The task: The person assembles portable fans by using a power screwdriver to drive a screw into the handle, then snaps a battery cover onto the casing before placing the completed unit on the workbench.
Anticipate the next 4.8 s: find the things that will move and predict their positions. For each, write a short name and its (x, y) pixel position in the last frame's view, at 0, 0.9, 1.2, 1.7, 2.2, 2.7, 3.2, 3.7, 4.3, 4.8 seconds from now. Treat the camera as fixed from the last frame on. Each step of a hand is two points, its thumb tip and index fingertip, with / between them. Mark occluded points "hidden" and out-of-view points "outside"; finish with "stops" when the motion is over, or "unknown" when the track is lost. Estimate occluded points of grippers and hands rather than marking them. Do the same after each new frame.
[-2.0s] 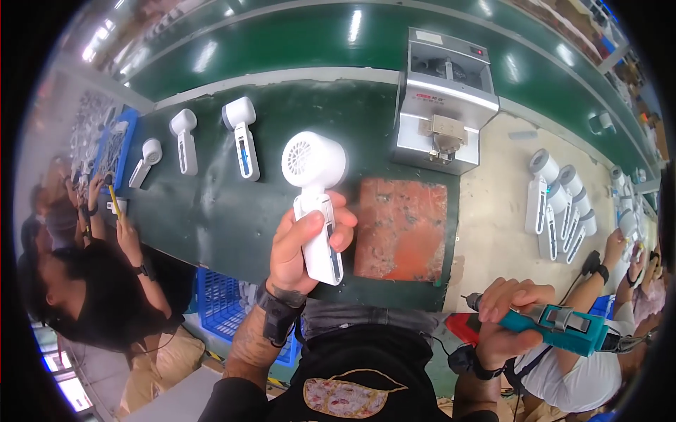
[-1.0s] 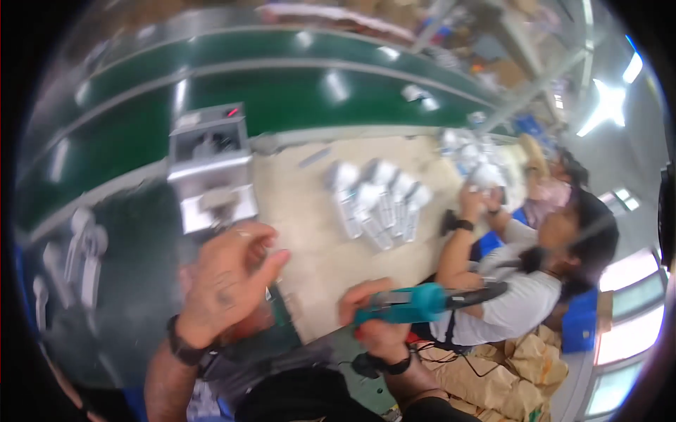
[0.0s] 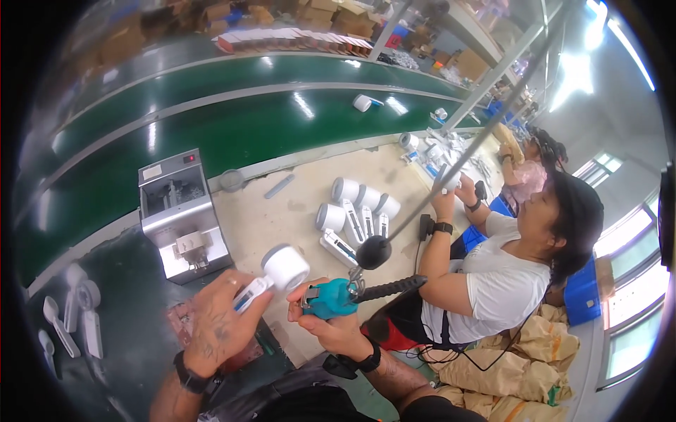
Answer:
teal power screwdriver: (330, 300) (311, 301) (347, 300) (359, 275) (347, 294) (268, 265) (183, 203) (186, 214) (221, 258) (221, 255)
white handheld fan: (266, 282) (237, 304) (229, 313) (242, 317) (251, 309) (235, 312) (225, 307) (222, 309) (224, 309) (228, 309)
left hand: (264, 296)/(253, 286) (234, 318)/(227, 304) (232, 326)/(225, 315) (240, 333)/(234, 313) (248, 324)/(239, 306) (238, 321)/(230, 300) (231, 318)/(221, 292) stops
right hand: (294, 321)/(292, 295) (274, 321)/(272, 297) (343, 321)/(303, 296) (363, 307)/(318, 278) (348, 316)/(312, 286) (266, 278)/(239, 257) (160, 211)/(166, 212) (162, 227)/(172, 229) (198, 279)/(203, 256) (194, 273)/(206, 268)

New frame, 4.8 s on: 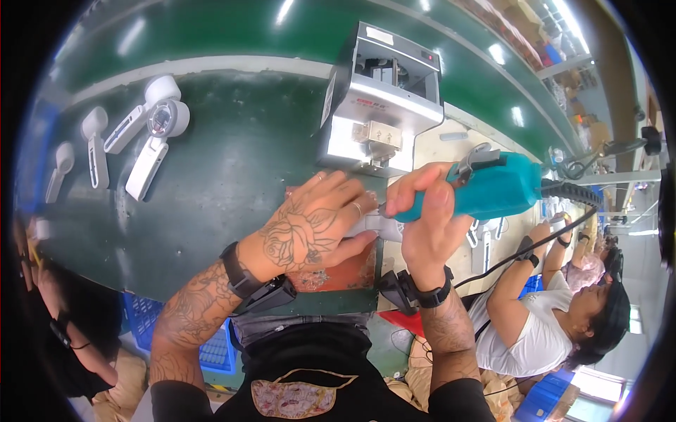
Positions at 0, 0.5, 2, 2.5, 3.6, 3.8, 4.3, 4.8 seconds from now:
teal power screwdriver: (473, 190) (481, 124) (502, 267) (516, 322) (473, 264) (463, 265) (472, 268) (519, 198)
white handheld fan: (370, 225) (375, 219) (376, 248) (150, 141) stops
white handheld fan: (470, 211) (470, 211) (470, 211) (470, 211) (404, 229) (388, 233) (387, 230) (378, 231)
left hand: (364, 236)/(369, 206) (361, 230)/(370, 206) (348, 261)/(366, 241) (150, 150)/(147, 123) (378, 250)/(404, 216) (364, 253)/(389, 218) (372, 242)/(375, 222) (374, 239)/(378, 211)
right hand: (437, 187)/(416, 180) (452, 106)/(423, 103) (510, 276)/(470, 241) (515, 343)/(492, 303) (460, 270)/(443, 238) (453, 267)/(438, 238) (459, 281)/(437, 240) (524, 206)/(480, 154)

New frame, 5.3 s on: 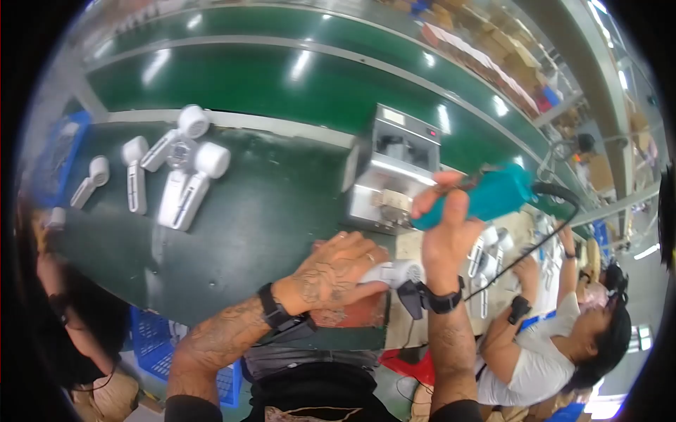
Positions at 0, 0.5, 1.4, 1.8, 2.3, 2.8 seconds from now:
teal power screwdriver: (477, 199) (465, 197) (467, 244) (477, 235) (458, 195) (476, 276)
right hand: (460, 191)/(438, 177) (436, 188)/(422, 183) (442, 245)/(426, 239) (460, 227)/(438, 213) (436, 188)/(421, 186) (463, 283)/(439, 252)

